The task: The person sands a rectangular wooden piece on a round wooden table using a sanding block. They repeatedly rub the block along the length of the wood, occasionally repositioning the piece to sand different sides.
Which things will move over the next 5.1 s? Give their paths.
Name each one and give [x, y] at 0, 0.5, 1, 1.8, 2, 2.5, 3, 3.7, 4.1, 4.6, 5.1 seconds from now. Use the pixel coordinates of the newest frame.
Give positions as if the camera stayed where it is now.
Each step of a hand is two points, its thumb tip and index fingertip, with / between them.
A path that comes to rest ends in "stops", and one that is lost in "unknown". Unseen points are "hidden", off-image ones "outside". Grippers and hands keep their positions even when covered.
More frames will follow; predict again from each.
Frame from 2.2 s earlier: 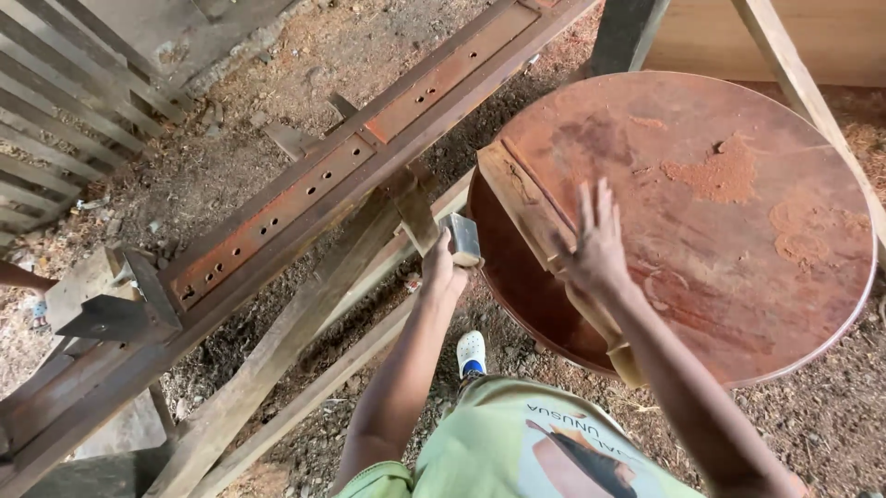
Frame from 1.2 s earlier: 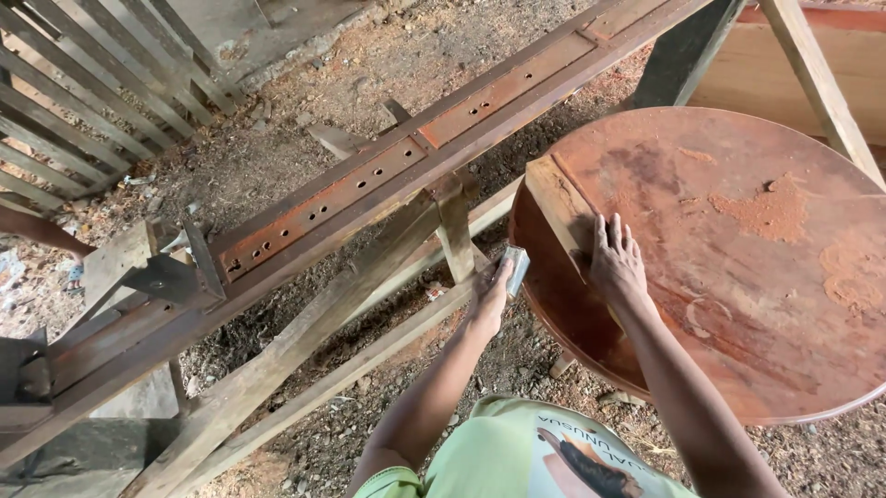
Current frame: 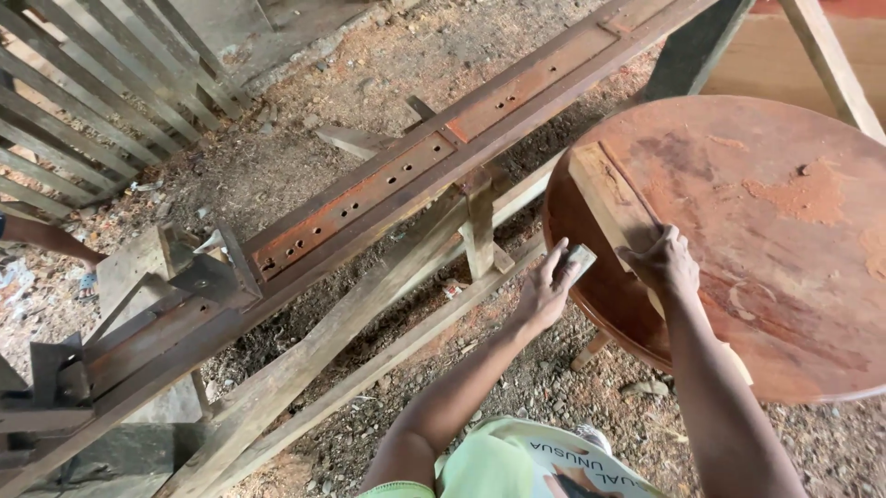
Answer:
gray sanding block: [574, 264] [611, 240] [620, 227] [625, 222] [624, 219] [623, 219] [620, 211] [619, 212] [632, 217] [611, 214] [611, 207]
left hand: [576, 263]/[570, 244] [613, 248]/[610, 220] [630, 237]/[629, 213] [635, 233]/[637, 209] [634, 231]/[636, 207] [633, 226]/[634, 205] [632, 229]/[635, 205] [635, 231]/[634, 206] [615, 221]/[625, 206] [623, 227]/[620, 205] [621, 218]/[620, 196]
right hand: [621, 255]/[663, 234] [622, 261]/[654, 238] [638, 247]/[656, 237] [662, 274]/[667, 231] [663, 272]/[672, 227] [686, 192]/[681, 192] [631, 195]/[623, 188] [640, 198]/[631, 187] [644, 199]/[634, 192] [634, 208]/[627, 211] [644, 205]/[633, 207]

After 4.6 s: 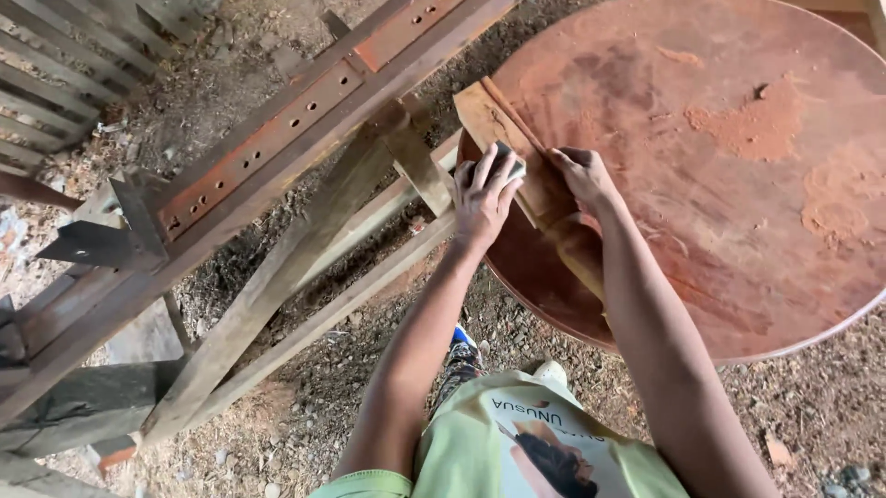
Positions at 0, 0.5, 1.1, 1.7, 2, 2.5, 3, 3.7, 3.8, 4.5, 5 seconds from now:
gray sanding block: [507, 165] [507, 156] [473, 166] [507, 152] [513, 157] [503, 154] [524, 173] [546, 193] [543, 192] [529, 184] [547, 196]
turned wooden table leg: [545, 205] [548, 203] [554, 200] [553, 203] [554, 202] [557, 197] [565, 201] [573, 203] stops
left hand: [522, 179]/[516, 153] [520, 169]/[516, 142] [451, 142]/[457, 149] [525, 163]/[524, 140] [533, 168]/[529, 144] [524, 167]/[520, 144] [543, 189]/[543, 162] [562, 210]/[561, 184] [559, 209]/[558, 183] [549, 195]/[548, 169] [561, 211]/[561, 186]
right hand: [548, 152]/[544, 154] [554, 149]/[547, 150] [559, 147]/[550, 150] [562, 146]/[558, 147] [560, 148]/[559, 144] [566, 146]/[567, 146] [569, 148]/[567, 144] stops

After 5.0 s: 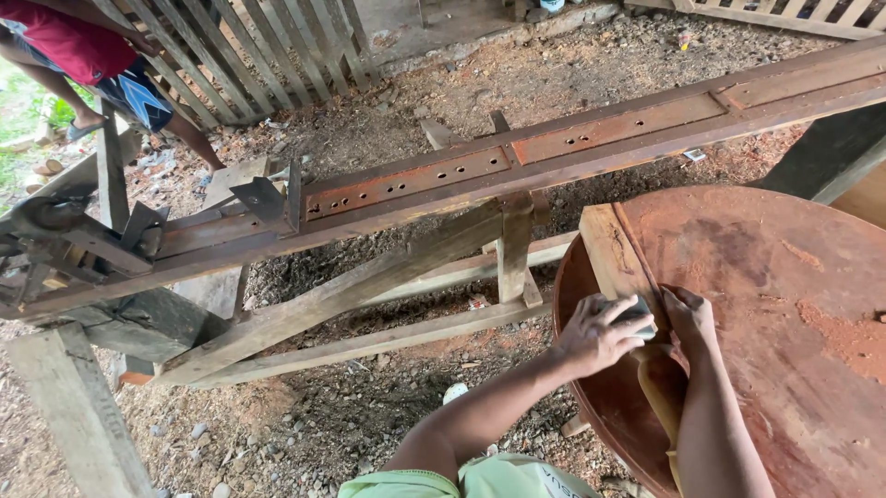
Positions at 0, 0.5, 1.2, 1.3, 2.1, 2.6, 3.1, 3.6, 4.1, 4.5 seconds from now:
gray sanding block: [634, 318] [629, 324] [626, 314] [621, 300] [632, 309] [626, 300] [619, 301] [603, 285] [574, 267] [618, 303]
turned wooden table leg: [648, 339] [647, 339] [649, 336] [649, 336] [648, 336] [645, 336] [641, 335] [634, 336] [629, 332] [626, 340]
left hand: [642, 336]/[650, 315] [639, 344]/[648, 319] [636, 333]/[644, 309] [632, 320]/[641, 296] [641, 327]/[649, 302] [639, 318]/[645, 296] [630, 320]/[636, 299] [615, 304]/[622, 284] [589, 284]/[591, 263] [625, 324]/[635, 305]

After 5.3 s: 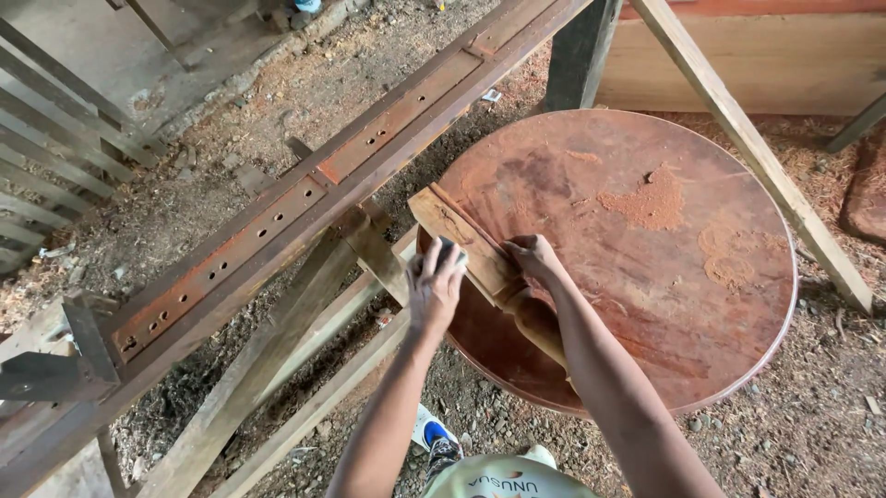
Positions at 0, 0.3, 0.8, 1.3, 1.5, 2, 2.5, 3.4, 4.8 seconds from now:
gray sanding block: [448, 255] [468, 271] [481, 274] [476, 266] [465, 260] [456, 256] [461, 244] [483, 255] [489, 262]
left hand: [468, 266]/[463, 247] [483, 284]/[481, 264] [492, 285]/[491, 267] [487, 280]/[486, 259] [480, 272]/[476, 252] [473, 268]/[472, 253] [479, 253]/[474, 235] [498, 262]/[496, 244] [504, 267]/[501, 247]
right hand: [504, 246]/[501, 250] [504, 248]/[501, 250] [507, 248]/[504, 247] [508, 245]/[506, 248] [509, 244]/[506, 247] [506, 243]/[504, 242] [512, 236]/[507, 233] stops

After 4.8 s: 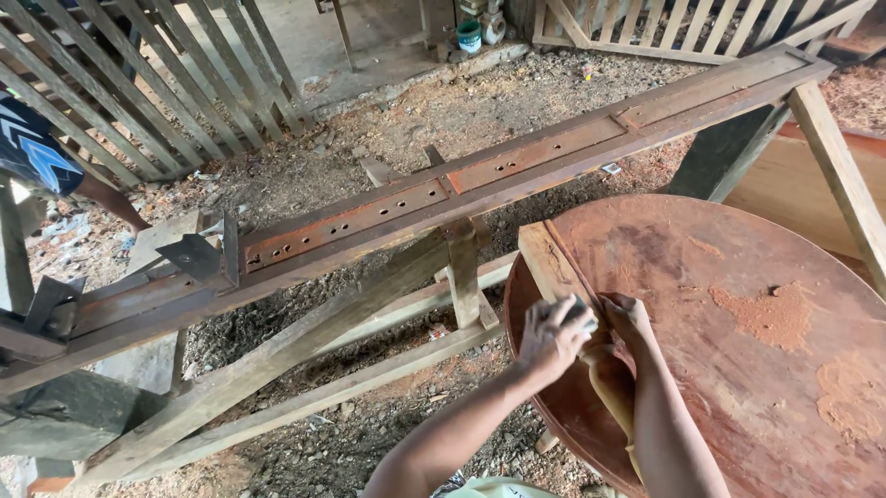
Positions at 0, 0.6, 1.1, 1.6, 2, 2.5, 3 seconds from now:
gray sanding block: [576, 317] [560, 311] [552, 303] [549, 290] [542, 287] [556, 300] [558, 312]
turned wooden table leg: [590, 340] [578, 337] [573, 333] [584, 339] [582, 340] [586, 340] [579, 347]
left hand: [590, 327]/[593, 307] [570, 321]/[576, 301] [560, 314]/[564, 296] [562, 305]/[566, 287] [554, 304]/[559, 285] [569, 317]/[573, 299] [571, 327]/[572, 310]
right hand: [600, 297]/[596, 293] [591, 296]/[589, 294] [590, 297]/[585, 294] [594, 394]/[613, 358] [608, 437]/[640, 402] [610, 436]/[642, 400] [605, 439]/[633, 402]

